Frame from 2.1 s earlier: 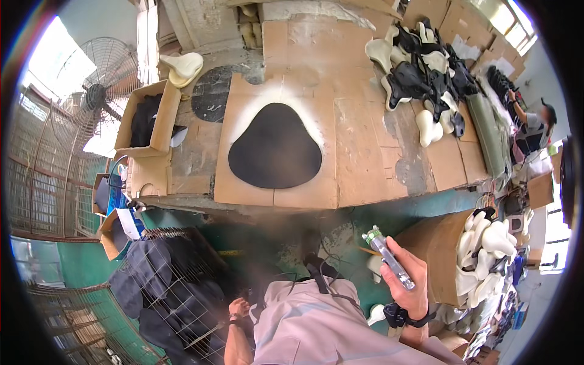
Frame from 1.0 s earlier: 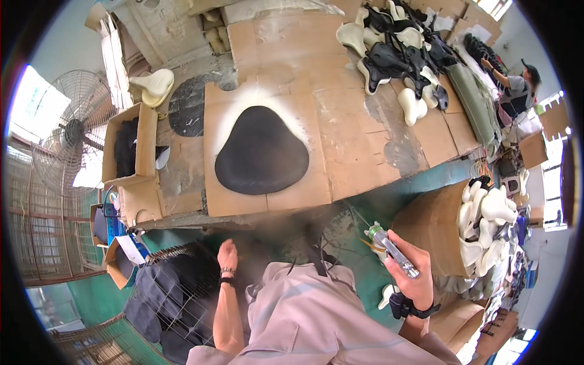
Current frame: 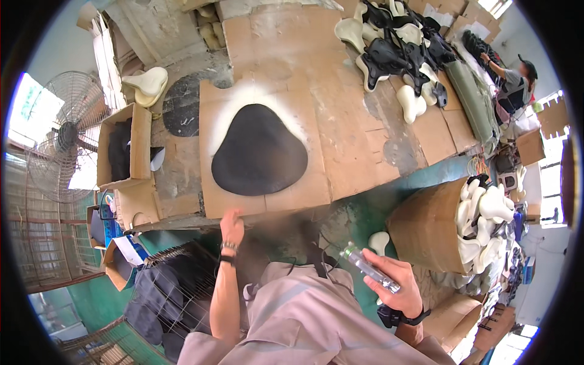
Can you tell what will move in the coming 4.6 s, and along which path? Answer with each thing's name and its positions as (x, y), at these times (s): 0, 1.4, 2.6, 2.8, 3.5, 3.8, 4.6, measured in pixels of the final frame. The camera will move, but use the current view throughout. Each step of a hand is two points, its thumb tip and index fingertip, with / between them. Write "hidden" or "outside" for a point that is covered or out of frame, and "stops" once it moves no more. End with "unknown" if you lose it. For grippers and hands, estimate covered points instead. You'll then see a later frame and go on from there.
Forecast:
metal spray gun: (370, 269) (365, 253) (357, 269) (380, 263) (371, 240) (359, 235) (278, 308)
black saddle cover: (258, 153) (258, 153) (258, 153) (259, 153) (238, 118) (175, 137) outside
left hand: (237, 222)/(241, 213) (240, 272)/(243, 269) (227, 188)/(221, 183) (230, 187)/(223, 181) (203, 125)/(207, 113) (139, 204)/(136, 186) outside
right hand: (370, 278)/(370, 250) (362, 264)/(364, 234) (362, 282)/(361, 251) (374, 278)/(376, 247) (371, 251)/(371, 223) (363, 245)/(355, 221) (289, 308)/(265, 307)

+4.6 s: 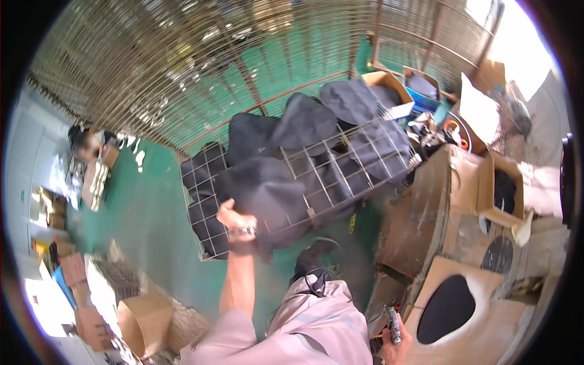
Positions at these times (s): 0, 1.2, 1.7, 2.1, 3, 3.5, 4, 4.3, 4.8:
metal spray gun: (393, 324) (391, 321) outside outside outside outside outside outside outside
black saddle cover: (260, 193) (202, 169) stops
left hand: (227, 197)/(232, 188) (350, 229)/(353, 226) (331, 238)/(332, 237) (347, 241)/(348, 239) (352, 251)/(353, 249) (340, 248)/(340, 247) (349, 248)/(350, 247) (345, 249)/(346, 248) (346, 248)/(346, 249)
right hand: (391, 333)/(398, 313) (384, 327)/(398, 313) outside outside outside outside outside outside outside

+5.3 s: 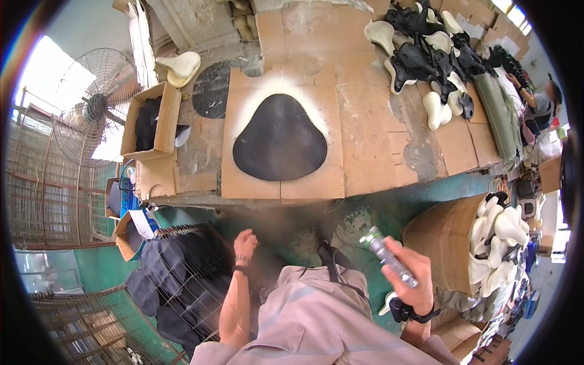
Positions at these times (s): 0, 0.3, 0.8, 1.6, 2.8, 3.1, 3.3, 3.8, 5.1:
metal spray gun: (390, 258) (386, 259) (410, 257) (360, 248) (238, 298) (250, 305) (274, 287) (378, 244) (380, 144)
black saddle cover: (280, 141) (280, 141) (282, 141) (136, 192) outside outside outside hidden hidden
left hand: (253, 235)/(252, 230) (247, 183)/(242, 177) (249, 170)/(245, 166) (133, 220)/(128, 213) outside outside (271, 356)/(266, 359) (243, 283)/(239, 279) (247, 199)/(254, 192)
right hand: (388, 270)/(391, 242) (384, 270)/(385, 240) (407, 269)/(412, 239) (361, 259)/(354, 234) (245, 313)/(226, 302) (254, 318)/(234, 306) (277, 300)/(258, 284) (375, 255)/(378, 226) (375, 162)/(381, 144)

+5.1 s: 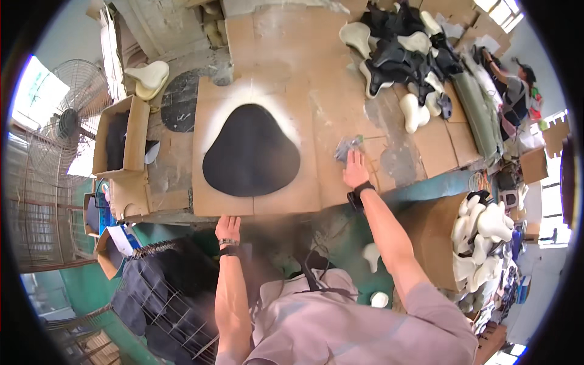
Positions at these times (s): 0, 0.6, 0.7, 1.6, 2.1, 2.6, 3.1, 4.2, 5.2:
cardboard sheet with white spray stain: (254, 149) (247, 150) (246, 150) (245, 150) (245, 151) (245, 150) (242, 149) (257, 150) (262, 154)
left hand: (218, 220)/(224, 212) (217, 214)/(224, 215) (217, 215)/(223, 215) (218, 217)/(221, 216) (218, 217)/(222, 216) (220, 214)/(225, 213) (216, 214)/(220, 214) (234, 217)/(239, 217) (213, 218)/(212, 216)
right hand: (344, 169)/(348, 151) (305, 191)/(307, 195) (305, 189)/(304, 193) (301, 174)/(311, 173) (299, 173)/(309, 174) (299, 172)/(309, 177) (297, 174)/(297, 170) (318, 162)/(308, 166) (293, 191)/(284, 184)

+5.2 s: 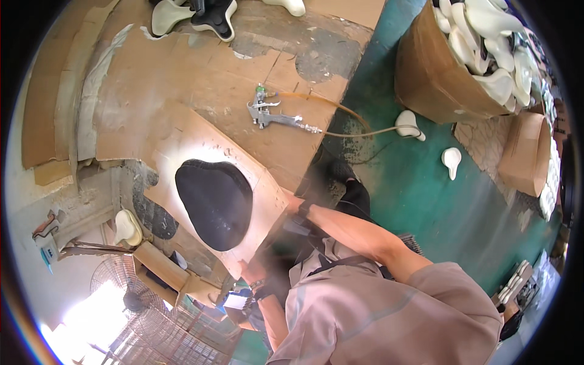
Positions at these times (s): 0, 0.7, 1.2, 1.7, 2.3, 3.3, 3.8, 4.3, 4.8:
metal spray gun: (270, 114) (270, 114) (270, 114) (270, 114) (270, 114) (270, 114) (265, 107) (329, 168) (316, 172)
stack of black saddle covers: (215, 203) (220, 204) (218, 203) (216, 203) (216, 209) (216, 196) (215, 195) (223, 188) (220, 190)
left hand: (247, 257)/(246, 253) (242, 259)/(243, 255) (243, 241)/(249, 230) (236, 244)/(251, 232) (255, 236)/(258, 231) (272, 206)/(272, 204) (278, 214)/(280, 218) (215, 229)/(208, 235) (216, 227)/(204, 234)
right hand: (264, 195)/(254, 193) (264, 218)/(256, 210) (268, 220)/(262, 209) (278, 192)/(276, 184) (273, 206)/(264, 199) (308, 165)/(301, 157) (290, 114)/(283, 100) (354, 178)/(354, 169) (341, 182)/(341, 172)

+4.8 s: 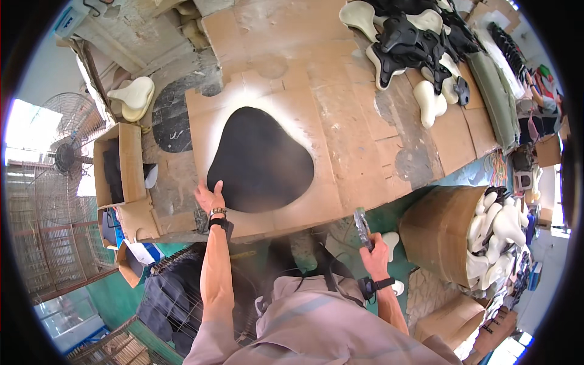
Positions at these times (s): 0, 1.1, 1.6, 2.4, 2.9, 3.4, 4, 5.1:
metal spray gun: (363, 229) (383, 263) (336, 341) (348, 341) (321, 353) (330, 317) (336, 335) (351, 341)
left hand: (220, 184)/(203, 179) (245, 250)/(243, 246) (261, 289)/(262, 289) (243, 277)/(245, 274) (243, 283)/(245, 282) (250, 280)/(248, 281) (246, 271)/(246, 272) (248, 273)/(249, 274)
right hand: (366, 248)/(371, 242) (385, 275)/(383, 245) (344, 339)/(349, 314) (349, 334)/(358, 314) (331, 347)/(322, 330) (336, 317)/(331, 300) (339, 330)/(345, 314) (354, 336)/(356, 320)

